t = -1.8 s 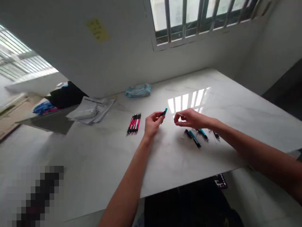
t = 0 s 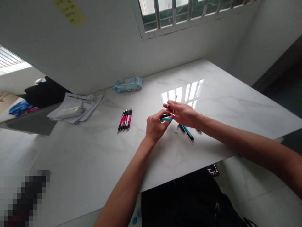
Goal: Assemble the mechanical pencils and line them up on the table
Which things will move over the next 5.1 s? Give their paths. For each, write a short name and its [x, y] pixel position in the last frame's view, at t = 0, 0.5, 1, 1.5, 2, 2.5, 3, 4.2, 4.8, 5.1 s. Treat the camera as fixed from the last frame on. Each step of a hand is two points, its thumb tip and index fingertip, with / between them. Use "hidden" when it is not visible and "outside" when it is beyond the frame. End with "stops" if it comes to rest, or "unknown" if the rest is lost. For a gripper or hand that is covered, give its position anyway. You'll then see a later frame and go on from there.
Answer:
thin pencil lead tube: [175, 104] [174, 107] [168, 106] stops
left hand: [175, 116]/[170, 117] [172, 117]/[171, 117] [163, 116]/[164, 119] [163, 116]/[163, 120] [163, 116]/[164, 120] stops
right hand: [168, 103]/[170, 106] [166, 105]/[167, 108] [177, 90]/[178, 88] [174, 96]/[175, 93] [173, 98]/[173, 94] [172, 100]/[172, 96] [173, 99]/[174, 95] stops

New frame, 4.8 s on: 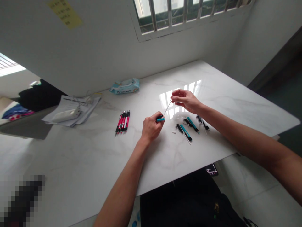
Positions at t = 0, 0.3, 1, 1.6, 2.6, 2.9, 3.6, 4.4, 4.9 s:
teal mechanical pencil barrel: [160, 120] [160, 120] [162, 120] [155, 111] [160, 115] [161, 116] [158, 115] [158, 114] [157, 113]
thin pencil lead tube: [168, 107] [167, 107] [167, 108] [169, 102] [170, 101] [168, 104] [170, 99] [159, 103] [157, 101]
black pencil grip with tip: [159, 117] [159, 116] [161, 116] [158, 109] [165, 112] [165, 113] [166, 112] [165, 113] [165, 110]
left hand: [163, 119]/[162, 122] [162, 119]/[162, 122] [165, 118]/[164, 122] [159, 112]/[161, 114] [167, 115]/[167, 121] [169, 116]/[169, 121] [166, 114]/[168, 114] [166, 113]/[168, 116] [166, 112]/[167, 112]
right hand: [171, 99]/[173, 95] [171, 99]/[172, 96] [166, 110]/[166, 109] [167, 104]/[167, 104] [167, 105]/[168, 105] [166, 110]/[165, 110] [167, 102]/[168, 104] [165, 113]/[162, 106] [165, 113]/[164, 110]

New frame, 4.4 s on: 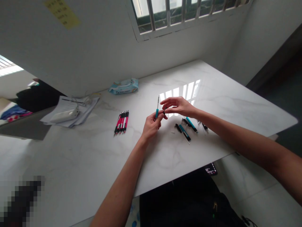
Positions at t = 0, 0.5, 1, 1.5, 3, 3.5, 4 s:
teal mechanical pencil barrel: [157, 114] [155, 113] [151, 111] [152, 110] [153, 110] [155, 115] [155, 115]
thin pencil lead tube: [158, 103] [156, 101] [151, 100] [153, 98] [156, 102] [162, 109] [162, 107]
black pencil grip with tip: [164, 113] [163, 110] [166, 100] [166, 100] [168, 101] [171, 98] [169, 101]
left hand: [165, 113]/[167, 116] [164, 112]/[166, 112] [160, 109]/[161, 110] [153, 111]/[154, 111] [153, 110]/[156, 114] [158, 114]/[158, 118] [158, 114]/[158, 118]
right hand: [164, 113]/[160, 106] [163, 113]/[163, 110] [165, 104]/[166, 101] [168, 98]/[165, 99] [168, 98]/[168, 97] [173, 95]/[173, 92] [169, 99]/[171, 96]

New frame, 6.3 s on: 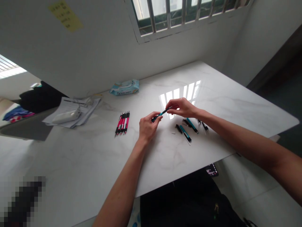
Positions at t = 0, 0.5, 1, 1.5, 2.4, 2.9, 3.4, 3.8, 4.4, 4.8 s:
left hand: [162, 116]/[162, 115] [160, 114]/[163, 121] [163, 115]/[164, 119] [162, 115]/[162, 122] [163, 117]/[165, 121] [164, 117]/[165, 122] [161, 116]/[161, 122] [163, 117]/[163, 121] [163, 117]/[163, 120] [163, 118]/[162, 117]
right hand: [167, 112]/[166, 110] [167, 110]/[166, 110] [167, 114]/[166, 109] [167, 114]/[167, 111] [165, 112]/[167, 112] [165, 114]/[168, 113] [167, 112]/[167, 109] [166, 113]/[166, 111] [166, 114]/[167, 113] [166, 113]/[170, 115]

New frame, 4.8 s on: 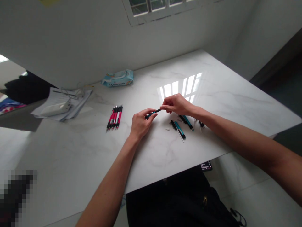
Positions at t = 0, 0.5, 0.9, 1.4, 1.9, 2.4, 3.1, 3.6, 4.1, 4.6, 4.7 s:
right hand: [160, 108]/[165, 111] [162, 108]/[160, 107] [162, 108]/[160, 108] [161, 107]/[163, 110] [161, 107]/[166, 113] [161, 109]/[164, 111] [162, 106]/[168, 113] [161, 110]/[164, 111] [161, 107]/[163, 110] [160, 106]/[168, 113] [160, 108]/[164, 112]

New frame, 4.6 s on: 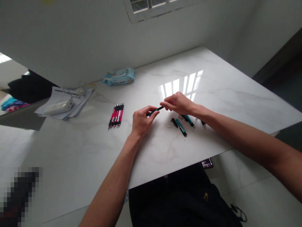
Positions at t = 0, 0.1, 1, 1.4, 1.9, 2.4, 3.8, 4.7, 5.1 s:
teal mechanical pencil barrel: [155, 110] [155, 110] [155, 111] [153, 110] [154, 110] [153, 111] [125, 108] stops
black pencil grip with tip: [160, 108] [160, 108] [159, 109] [159, 107] [159, 108] [158, 109] [127, 102] stops
left hand: [159, 111]/[158, 111] [159, 111]/[158, 111] [159, 111]/[157, 111] [157, 108]/[156, 109] [154, 107]/[154, 102] [154, 109]/[154, 102] [127, 111]/[125, 105] [125, 111]/[126, 109] [127, 110]/[128, 107]
right hand: [161, 104]/[169, 111] [161, 106]/[165, 109] [161, 109]/[163, 109] [160, 104]/[165, 109] [160, 105]/[164, 109] [160, 107]/[164, 111] [166, 105]/[166, 107] [172, 121]/[170, 114] [178, 133]/[166, 119]

